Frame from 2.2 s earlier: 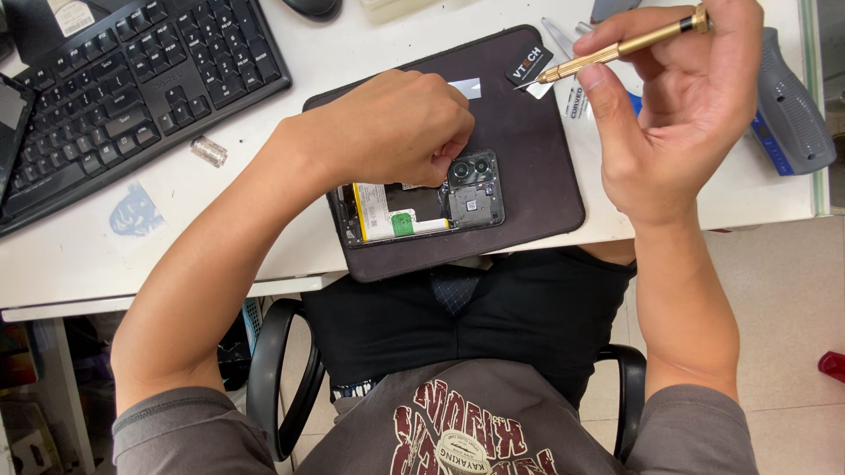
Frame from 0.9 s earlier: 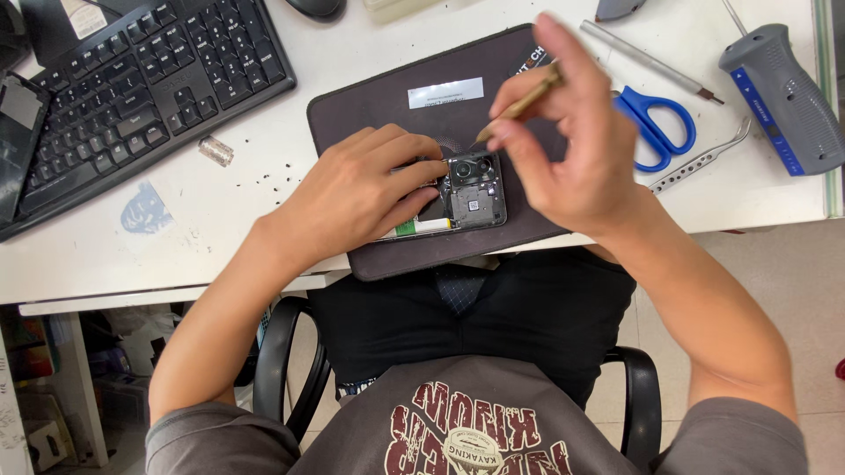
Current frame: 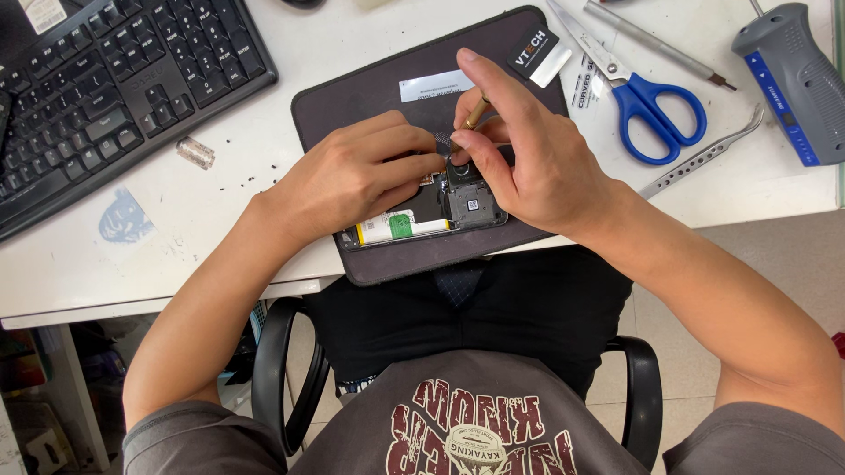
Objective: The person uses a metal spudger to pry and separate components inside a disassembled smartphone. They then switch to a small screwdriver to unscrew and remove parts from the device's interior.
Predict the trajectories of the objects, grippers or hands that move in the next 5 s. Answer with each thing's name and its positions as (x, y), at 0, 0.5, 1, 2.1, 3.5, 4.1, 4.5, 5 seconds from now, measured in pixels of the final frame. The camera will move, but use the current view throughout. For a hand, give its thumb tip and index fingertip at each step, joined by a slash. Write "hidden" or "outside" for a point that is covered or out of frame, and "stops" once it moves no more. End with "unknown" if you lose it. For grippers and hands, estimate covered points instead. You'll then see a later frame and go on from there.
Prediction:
small gold screwdriver: (473, 117) (454, 140) (460, 124) (464, 114) (488, 86) (555, 73) (563, 98) (551, 114)
left hand: (421, 185)/(441, 163) (419, 183)/(439, 162) (422, 182)/(439, 163) (418, 188)/(444, 165) (441, 171)/(442, 135) (450, 135)/(450, 129) (450, 247)/(445, 146) (449, 248)/(439, 149)
right hand: (459, 136)/(473, 70) (442, 146)/(434, 101) (462, 134)/(437, 89) (453, 142)/(440, 72) (478, 112)/(491, 23) (539, 94)/(592, 12) (539, 108)/(595, 31) (534, 119)/(575, 46)

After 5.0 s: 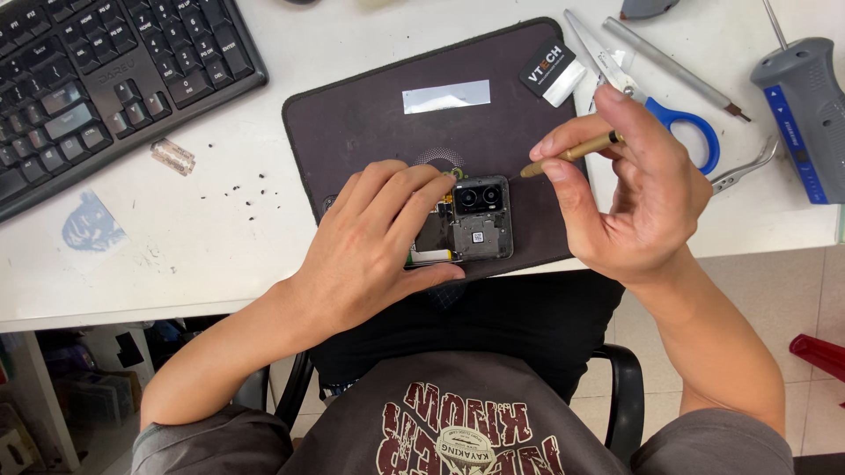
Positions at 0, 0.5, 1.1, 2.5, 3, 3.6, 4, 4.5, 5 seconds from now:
small gold screwdriver: (572, 153) (555, 160) (538, 179) (549, 168) (508, 203) (508, 206) (509, 208) (520, 199) (535, 205)
left hand: (450, 276)/(445, 177) (452, 273)/(447, 176) (450, 274)/(444, 177) (450, 274)/(443, 181) (445, 279)/(440, 189) (444, 281)/(439, 192) (445, 280)/(438, 190) (444, 284)/(439, 192) (495, 265)/(500, 184)
right hand: (550, 153)/(606, 89) (534, 159)/(575, 105) (515, 172)/(540, 137) (507, 205)/(552, 197) (508, 223)/(536, 209) (501, 210)/(481, 180) (504, 223)/(467, 164) (514, 222)/(472, 140) (521, 208)/(500, 146)

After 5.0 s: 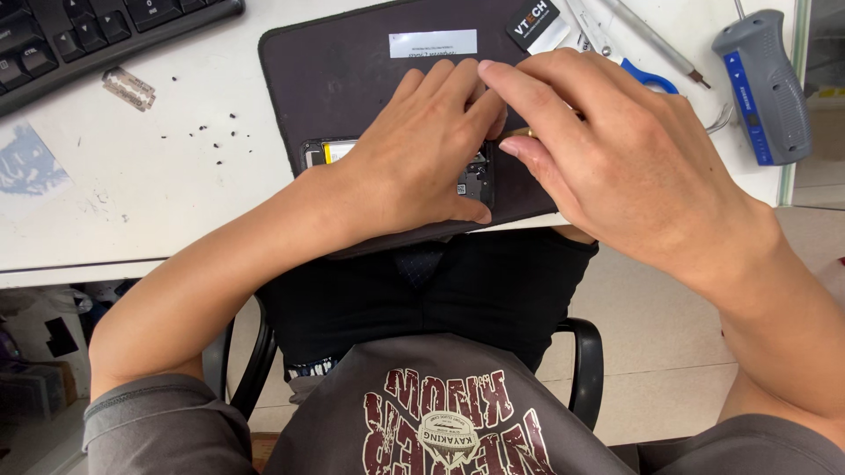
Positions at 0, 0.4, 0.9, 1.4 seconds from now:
small gold screwdriver: (524, 133) (544, 150) (549, 158) (546, 156)
left hand: (477, 217)/(485, 130) (474, 211)/(490, 114) (477, 208)/(487, 121) (481, 210)/(500, 117)
right hand: (508, 142)/(492, 64) (520, 141)/(479, 91) (531, 148)/(477, 99) (531, 131)/(467, 85)

